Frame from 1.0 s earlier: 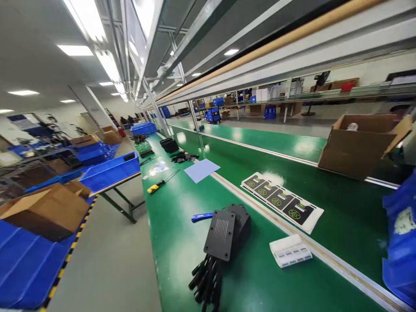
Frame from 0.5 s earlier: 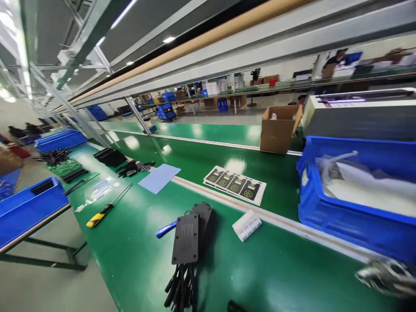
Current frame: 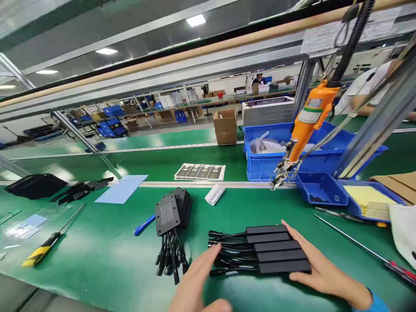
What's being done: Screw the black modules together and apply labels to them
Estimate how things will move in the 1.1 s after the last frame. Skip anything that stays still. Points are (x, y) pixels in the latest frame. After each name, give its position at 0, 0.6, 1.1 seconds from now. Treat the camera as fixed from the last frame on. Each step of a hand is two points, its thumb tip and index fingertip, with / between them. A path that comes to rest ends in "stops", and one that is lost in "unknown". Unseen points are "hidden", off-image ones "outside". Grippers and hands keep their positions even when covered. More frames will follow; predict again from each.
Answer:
stack of black cabled modules: (270, 250) (266, 263) (270, 261)
left hand: (248, 301)/(228, 239) (274, 276)/(248, 222) (272, 262)/(275, 218)
right hand: (289, 274)/(286, 227) (278, 275)/(284, 222) (285, 264)/(279, 219)

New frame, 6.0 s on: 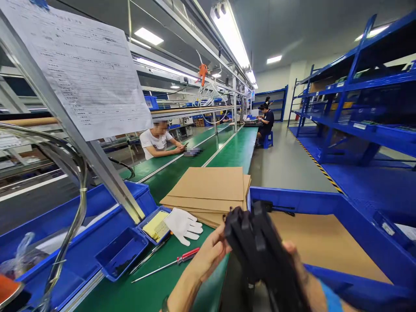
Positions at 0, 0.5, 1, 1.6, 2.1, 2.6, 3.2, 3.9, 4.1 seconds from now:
stack of black cabled modules: (261, 251) (270, 215) (266, 214) (265, 221) hidden hidden hidden hidden hidden

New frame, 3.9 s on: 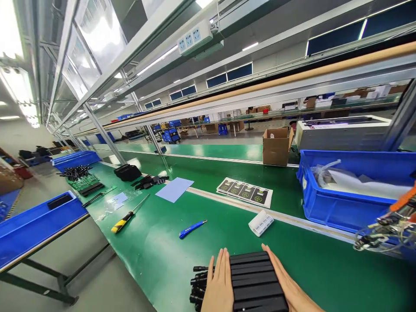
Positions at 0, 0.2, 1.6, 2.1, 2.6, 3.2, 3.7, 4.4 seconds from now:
stack of black cabled modules: (252, 279) (260, 280) hidden outside (367, 311) outside outside outside
orange electric screwdriver: (402, 212) (402, 212) outside outside outside hidden outside hidden
left hand: (231, 283)/(230, 254) outside/(248, 259) unknown
right hand: outside/(266, 250) outside/(269, 251) outside outside outside unknown

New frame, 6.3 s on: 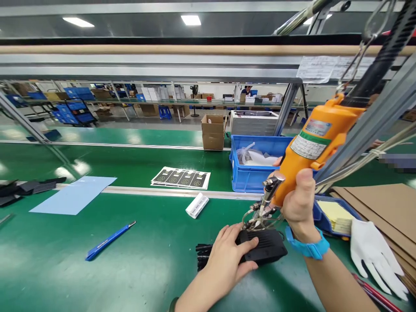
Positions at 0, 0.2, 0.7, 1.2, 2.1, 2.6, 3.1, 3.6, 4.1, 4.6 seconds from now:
stack of black cabled modules: (260, 250) (260, 251) (261, 250) (260, 250) (259, 255) (250, 250) (256, 253) stops
orange electric screwdriver: (311, 149) (333, 144) (293, 135) (274, 149) (314, 161) (322, 179) outside (359, 169) (376, 185) (368, 133)
black module with cables: (260, 243) (260, 243) (260, 242) (258, 244) (257, 246) (250, 240) (221, 216) stops
left hand: (257, 268)/(258, 239) (256, 268)/(258, 239) (256, 268)/(259, 239) (257, 270)/(259, 239) (255, 265)/(253, 240) (255, 269)/(252, 241) (215, 222)/(218, 209) (255, 268)/(254, 242) (254, 267)/(254, 241) (251, 267)/(254, 241)
right hand: (306, 169)/(277, 169) (330, 165)/(287, 155) (294, 149)/(265, 144) (269, 168)/(251, 168) (310, 187)/(276, 179) (316, 211)/(274, 193) outside/(347, 144) (364, 189)/(312, 176) (370, 210)/(315, 190) (373, 152)/(313, 143)

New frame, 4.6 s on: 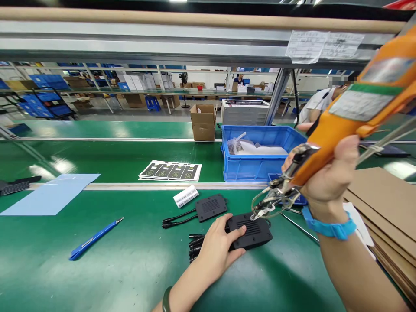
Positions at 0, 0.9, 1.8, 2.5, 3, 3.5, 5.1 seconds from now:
orange electric screwdriver: (354, 113) (358, 123) (286, 146) (326, 147) (324, 172) hidden (289, 160)
right hand: (358, 132)/(300, 127) (377, 132)/(314, 125) (284, 163)/(260, 159) (335, 168)/(283, 154) (321, 198)/(279, 186) unknown

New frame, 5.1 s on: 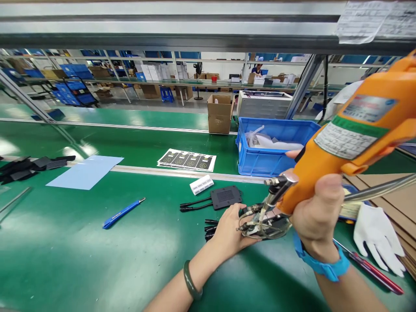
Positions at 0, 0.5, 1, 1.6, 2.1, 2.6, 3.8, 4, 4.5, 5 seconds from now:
orange electric screwdriver: (338, 147) (378, 142) outside (386, 153) (393, 176) (407, 112) (363, 111) (326, 130) (322, 146) (396, 144)
black module with cables: hidden (256, 218) (226, 192) stops

